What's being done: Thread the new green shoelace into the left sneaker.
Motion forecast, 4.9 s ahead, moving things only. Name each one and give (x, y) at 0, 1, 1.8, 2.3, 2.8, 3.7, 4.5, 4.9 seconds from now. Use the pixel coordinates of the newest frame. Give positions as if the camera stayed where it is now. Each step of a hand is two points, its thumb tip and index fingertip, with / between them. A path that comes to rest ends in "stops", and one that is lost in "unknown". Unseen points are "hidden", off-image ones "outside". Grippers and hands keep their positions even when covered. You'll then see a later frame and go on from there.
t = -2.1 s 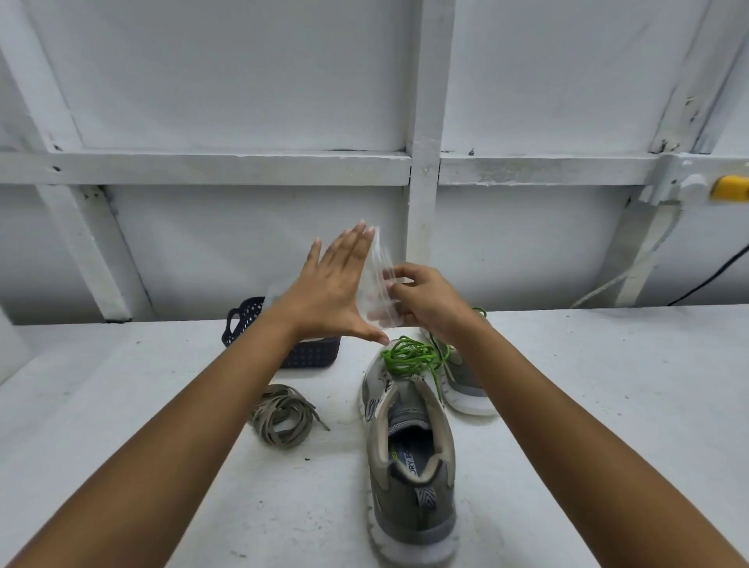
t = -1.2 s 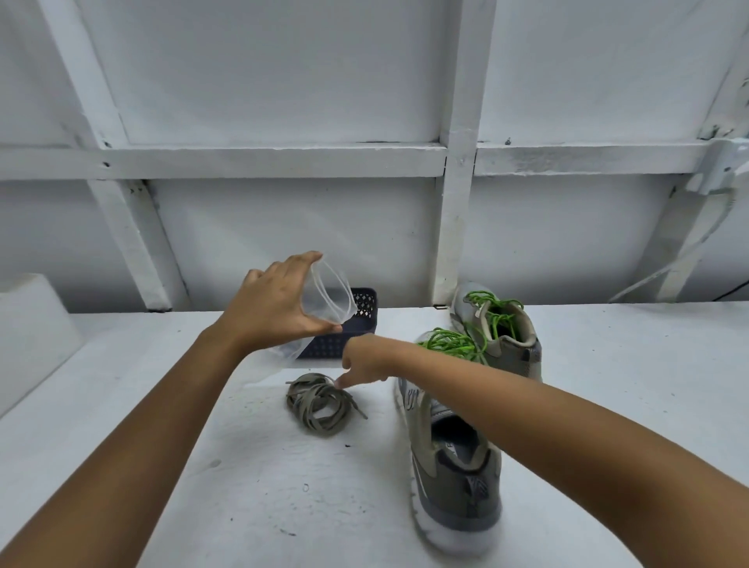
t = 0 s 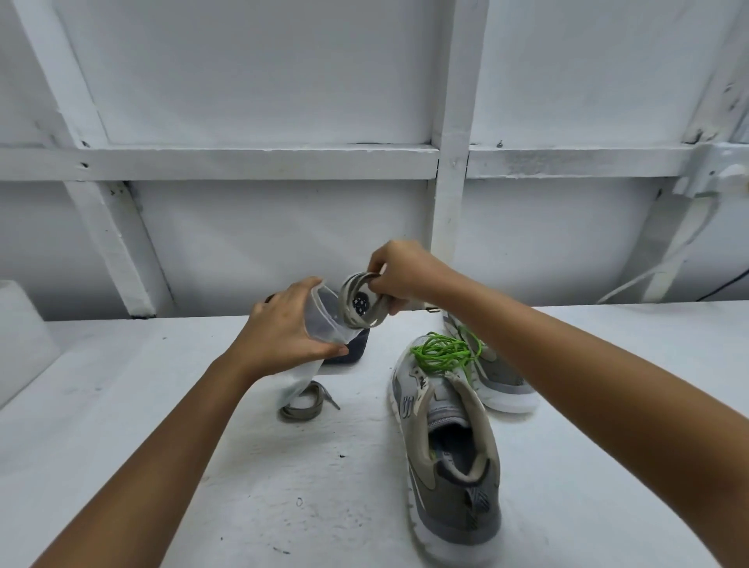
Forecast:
clear plastic zip bag: (314, 340) (295, 348) (278, 343) (314, 345) (349, 357) (376, 323) (386, 322) (384, 322)
coiled grey shoelace: (364, 301) (296, 351) (284, 344) (314, 359) (342, 377) (366, 366) (373, 367) (375, 369)
coiled grey shoelace: (303, 402) (303, 402) (314, 406) (386, 272) (358, 300) (367, 337) (377, 339) (378, 340)
left hand: (349, 347)/(323, 274) (328, 304)/(285, 262) (307, 298)/(258, 254) (356, 315)/(301, 252) (398, 315)/(332, 239) (343, 258)/(360, 266) (365, 244)/(369, 248) (351, 249)/(362, 257)
right hand: (379, 282)/(372, 288) (362, 317)/(357, 326) (333, 385)/(332, 390) (394, 256)/(389, 255) (353, 275)/(349, 282) (422, 252)/(420, 261) (444, 273)/(446, 281) (441, 267)/(440, 276)

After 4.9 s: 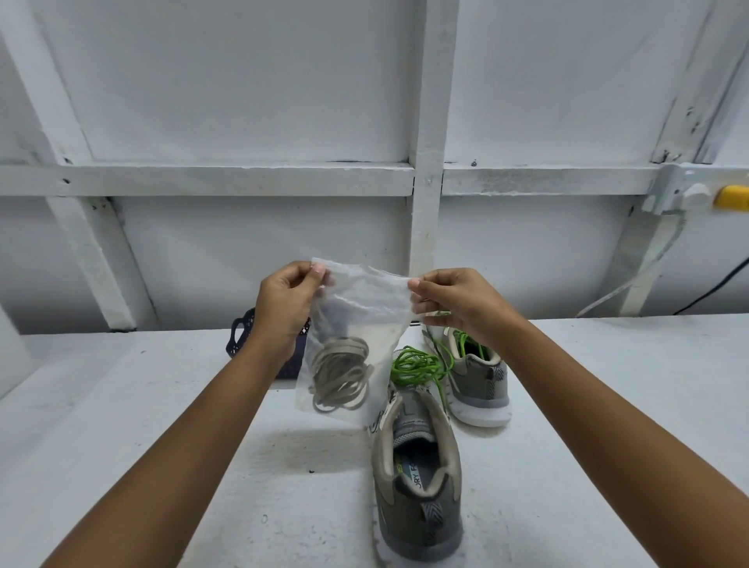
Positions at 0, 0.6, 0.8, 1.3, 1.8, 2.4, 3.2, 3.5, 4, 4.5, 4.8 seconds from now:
clear plastic zip bag: (351, 337) (344, 334) (344, 332) (349, 331) (357, 334) (377, 325) (296, 300) (289, 318) (287, 328) (275, 332) (275, 332)
coiled grey shoelace: (339, 384) (335, 380) (333, 377) (329, 377) (341, 384) (344, 371) (275, 314) (272, 334) (277, 341) (260, 337) (260, 337)
coiled grey shoelace: (343, 355) (339, 352) (340, 352) (337, 356) (349, 361) (359, 342) (285, 308) (282, 328) (290, 341) (278, 341) (278, 341)
left hand: (320, 265)/(330, 273) (326, 264)/(333, 269) (335, 265)/(340, 268) (354, 276)/(359, 276) (363, 280)/(369, 281) (357, 341)/(350, 338) (260, 310)/(274, 297) (260, 323)/(271, 313) (263, 337)/(269, 332) (377, 329)/(388, 322) (388, 346)/(415, 333)
right hand: (408, 283)/(407, 292) (397, 284)/(402, 292) (392, 280)/(393, 292) (379, 283)/(377, 284) (378, 288)/(382, 294) (419, 272)/(421, 280) (356, 293)/(347, 283) (344, 316)/(333, 312) (333, 331)/(334, 331) (415, 323)/(402, 328) (446, 349)/(434, 349)

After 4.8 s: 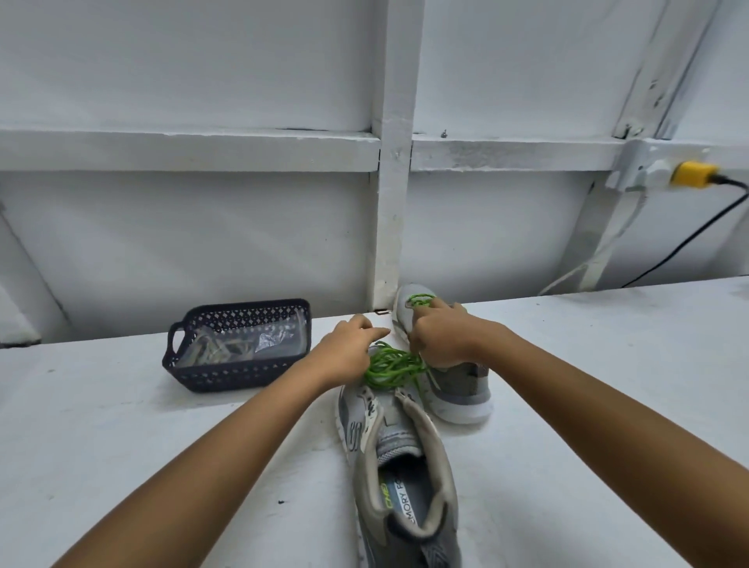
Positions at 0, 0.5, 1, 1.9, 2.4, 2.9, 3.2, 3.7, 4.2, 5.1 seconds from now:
green shoelace: (392, 367) (391, 348) (423, 371) (389, 389) (395, 390) (369, 370) (371, 312) (372, 346) (359, 349) (377, 346)
left hand: (359, 344)/(388, 326) (363, 302)/(363, 307) (315, 246)/(325, 254) (307, 288)/(319, 298) (323, 301)/(329, 318) (309, 299)/(332, 305) (311, 293)/(335, 298) (338, 305)/(356, 294) (339, 284)/(348, 282) (348, 342)/(350, 335)
right hand: (423, 344)/(410, 343) (421, 310)/(424, 320) (429, 260)/(423, 270) (411, 349)/(410, 354) (403, 356)/(403, 362) (388, 328)/(389, 335) (384, 254)/(380, 253) (396, 241)/(384, 247) (358, 347)/(351, 361) (417, 282)/(407, 279)

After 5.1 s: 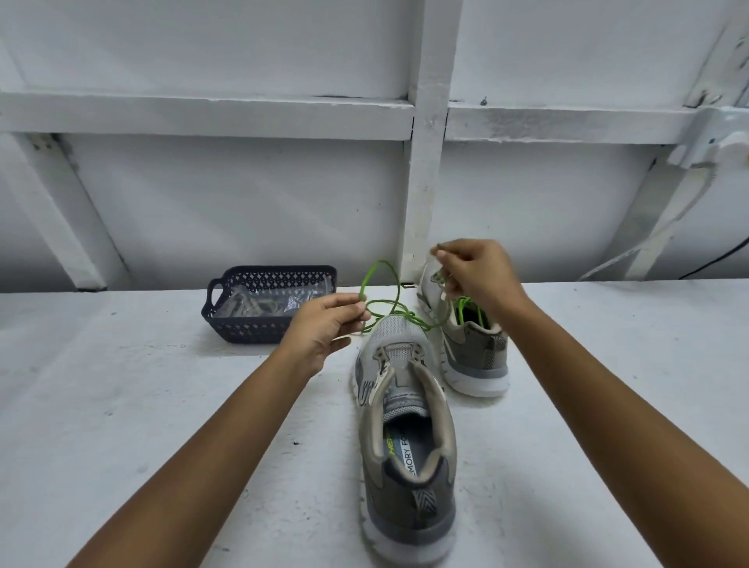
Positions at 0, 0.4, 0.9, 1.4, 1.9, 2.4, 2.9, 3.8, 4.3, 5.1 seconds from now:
green shoelace: (392, 309) (370, 313) (369, 316) (370, 317) (367, 318) (366, 319) (367, 319) (366, 318) (367, 319) (383, 312)
left hand: (366, 305)/(369, 299) (368, 335)/(364, 331) (372, 339)/(369, 337) (375, 341)/(377, 347) (384, 348)/(381, 361) (374, 346)/(365, 364) (373, 346)/(359, 363) (371, 346)/(357, 371) (371, 346)/(361, 374) (395, 361)/(379, 355)
right hand: (439, 252)/(430, 248) (430, 318)/(421, 310) (429, 334)/(422, 327) (424, 337)/(421, 334) (392, 331)/(428, 357) (405, 350)/(423, 356) (408, 347)/(405, 343) (387, 343)/(388, 341) (389, 347)/(388, 349) (404, 255)/(407, 258)

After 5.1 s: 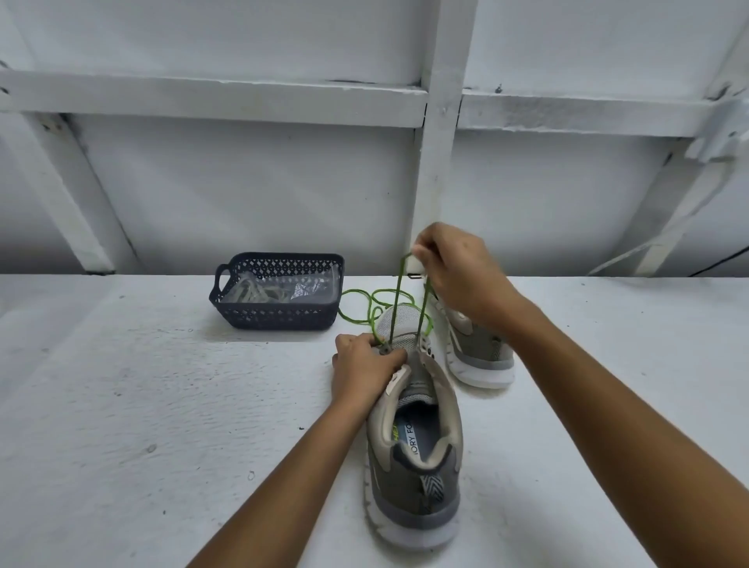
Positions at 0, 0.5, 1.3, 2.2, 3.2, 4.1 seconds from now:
green shoelace: (392, 300) (403, 290) (413, 313) (406, 308) (381, 339) (413, 336)
left hand: (402, 350)/(385, 344) (393, 293)/(388, 263) (417, 276)/(427, 277) (446, 359)/(392, 320) (408, 321)/(413, 336) (452, 366)/(417, 361)
right hand: (414, 242)/(417, 246) (413, 236)/(413, 240) (407, 254)/(401, 259) (424, 277)/(410, 289) (408, 302)/(386, 277) (390, 275)/(391, 283)

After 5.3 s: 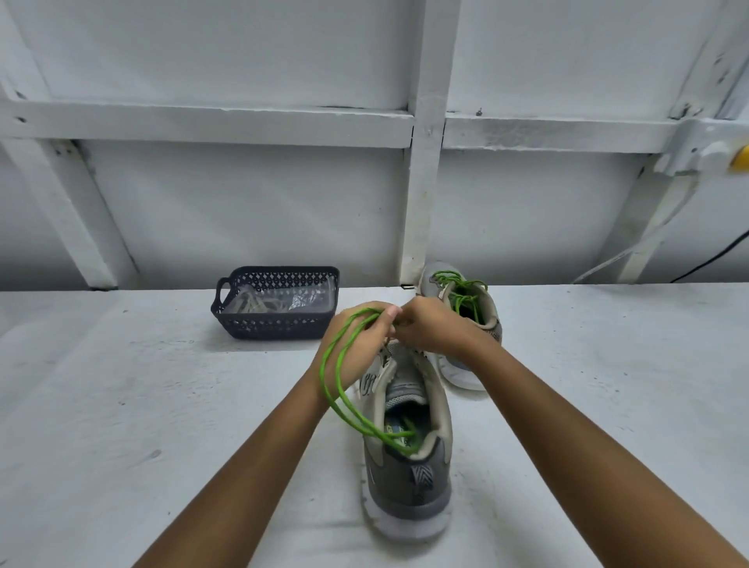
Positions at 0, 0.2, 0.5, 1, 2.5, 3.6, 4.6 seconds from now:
green shoelace: (339, 357) (347, 350) (355, 333) (381, 314) (343, 337) (335, 324) (356, 391)
left hand: (393, 307)/(401, 314) (415, 350)/(409, 350) (430, 352)/(386, 383) (409, 329)/(385, 318) (429, 356)/(402, 366) (307, 325)/(343, 377) (360, 306)/(369, 279)
right hand: (385, 327)/(394, 343) (389, 319)/(403, 333) (393, 282)/(391, 295) (371, 225)/(363, 231) (390, 262)/(383, 277) (430, 252)/(417, 257) (385, 281)/(377, 284)

